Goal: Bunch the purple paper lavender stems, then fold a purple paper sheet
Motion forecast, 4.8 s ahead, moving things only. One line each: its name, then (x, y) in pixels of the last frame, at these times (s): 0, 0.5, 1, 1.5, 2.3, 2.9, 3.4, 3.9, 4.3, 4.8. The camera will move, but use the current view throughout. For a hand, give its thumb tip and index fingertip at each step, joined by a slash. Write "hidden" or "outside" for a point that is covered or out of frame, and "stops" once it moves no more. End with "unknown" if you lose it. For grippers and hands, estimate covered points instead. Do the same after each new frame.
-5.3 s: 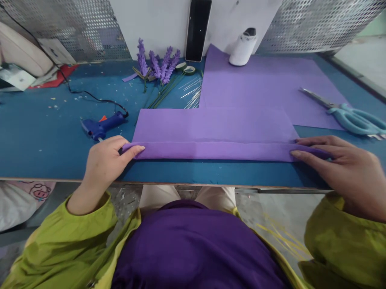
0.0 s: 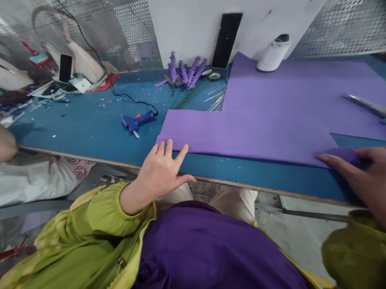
long purple paper sheet: (241, 137) (241, 137) (241, 138) (244, 138) (244, 137) (240, 136) (238, 132) stops
left hand: (195, 181)/(186, 145) (184, 183)/(169, 148) (195, 177)/(183, 141) (206, 193)/(193, 147) (219, 193)/(219, 151) (236, 179)/(226, 157) (243, 154)/(254, 152) (243, 183)/(269, 162) stops

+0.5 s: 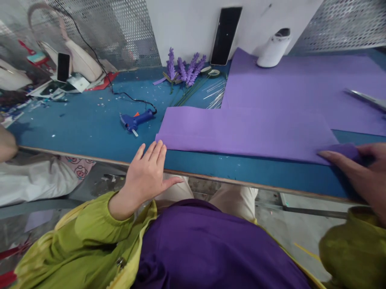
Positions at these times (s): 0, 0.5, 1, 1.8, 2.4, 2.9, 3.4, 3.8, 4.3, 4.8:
long purple paper sheet: (241, 134) (241, 135) (243, 135) (244, 134) (240, 133) (238, 129) (235, 130) (236, 128) (235, 127) (231, 127)
left hand: (183, 181)/(168, 147) (194, 175)/(182, 139) (205, 191)/(192, 145) (218, 191)/(219, 149) (236, 176)/(226, 154) (243, 152)/(254, 150) (242, 180)/(269, 160) stops

